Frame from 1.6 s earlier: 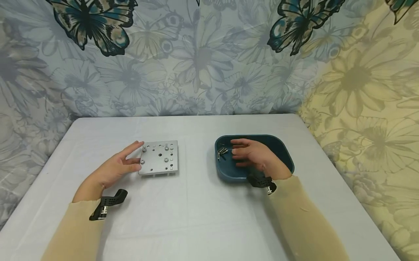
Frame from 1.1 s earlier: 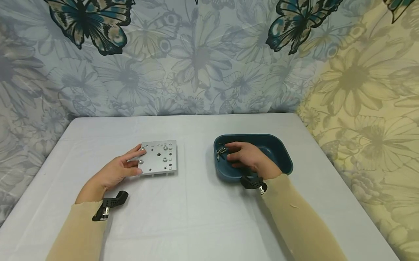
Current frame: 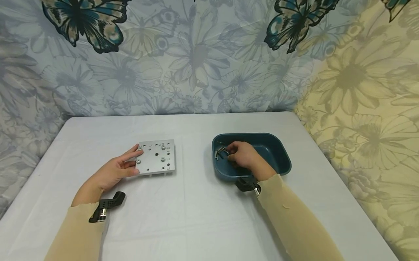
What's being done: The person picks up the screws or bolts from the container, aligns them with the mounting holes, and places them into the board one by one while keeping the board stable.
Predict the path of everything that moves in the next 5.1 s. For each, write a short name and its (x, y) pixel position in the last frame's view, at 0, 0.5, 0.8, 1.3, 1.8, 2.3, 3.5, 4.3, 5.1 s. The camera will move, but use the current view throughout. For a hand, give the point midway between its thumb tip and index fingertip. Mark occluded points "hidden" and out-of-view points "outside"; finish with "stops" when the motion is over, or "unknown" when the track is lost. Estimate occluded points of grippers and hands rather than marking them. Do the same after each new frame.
silver bolt: hidden hidden hidden hidden (227, 155) (231, 147) (222, 137) (168, 143) (156, 150)
right hand: (232, 154) (232, 155) (231, 156) (229, 158) (233, 156) (238, 145) (229, 131) (173, 140) (161, 147)

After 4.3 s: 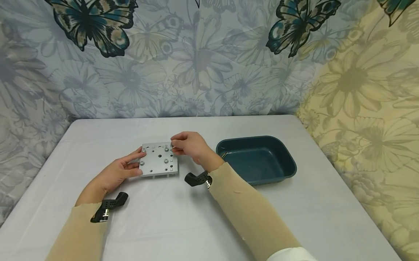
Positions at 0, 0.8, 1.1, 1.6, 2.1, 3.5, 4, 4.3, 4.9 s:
silver bolt: (172, 144) (160, 151) (160, 151) (159, 153) stops
right hand: (177, 141) (164, 149) (163, 150) (162, 152) (163, 152) (208, 130) (234, 147) (233, 158) (233, 162)

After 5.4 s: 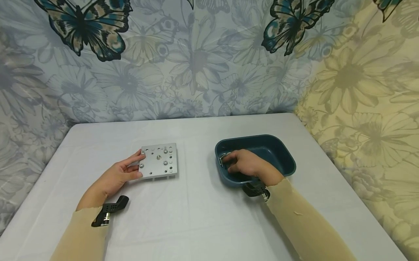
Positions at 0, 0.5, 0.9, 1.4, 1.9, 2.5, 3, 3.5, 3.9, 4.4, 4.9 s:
black bolt: hidden hidden hidden hidden (227, 161) (233, 151) (232, 143) (210, 136) (179, 144) (155, 162) (151, 167)
right hand: (231, 167) (230, 167) (230, 168) (229, 166) (232, 162) (238, 152) (237, 141) (216, 136) (183, 143) (158, 159) (155, 164)

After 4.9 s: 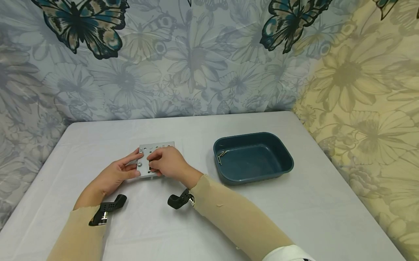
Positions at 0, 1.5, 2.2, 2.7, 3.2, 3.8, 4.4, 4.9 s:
right hand: (153, 163) (151, 167) (154, 165) (231, 132) (227, 158) (227, 160) (228, 167) (228, 168)

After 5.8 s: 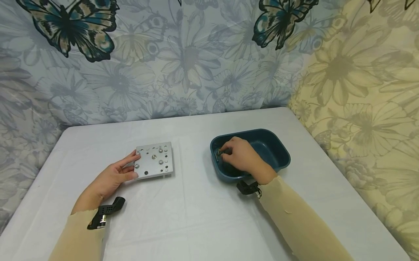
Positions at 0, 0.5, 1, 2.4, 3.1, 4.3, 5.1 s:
silver bolt: (221, 154) (231, 141) (206, 139) (161, 165) (160, 167) stops
right hand: (227, 155) (234, 141) (210, 138) (165, 162) (164, 165) (170, 157) (233, 138)

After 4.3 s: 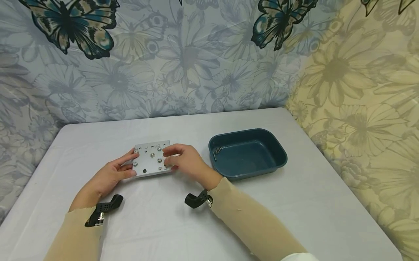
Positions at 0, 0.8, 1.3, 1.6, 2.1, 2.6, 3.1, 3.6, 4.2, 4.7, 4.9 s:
silver bolt: (217, 150) (217, 150) (217, 150) (217, 150) (217, 150) (217, 150) (218, 152) (220, 152) (226, 146) (231, 132) (225, 130)
right hand: (169, 156) (231, 137) (225, 152) (225, 154) (226, 156) (226, 158) (226, 158) (226, 155) (232, 146) (235, 131) (232, 128)

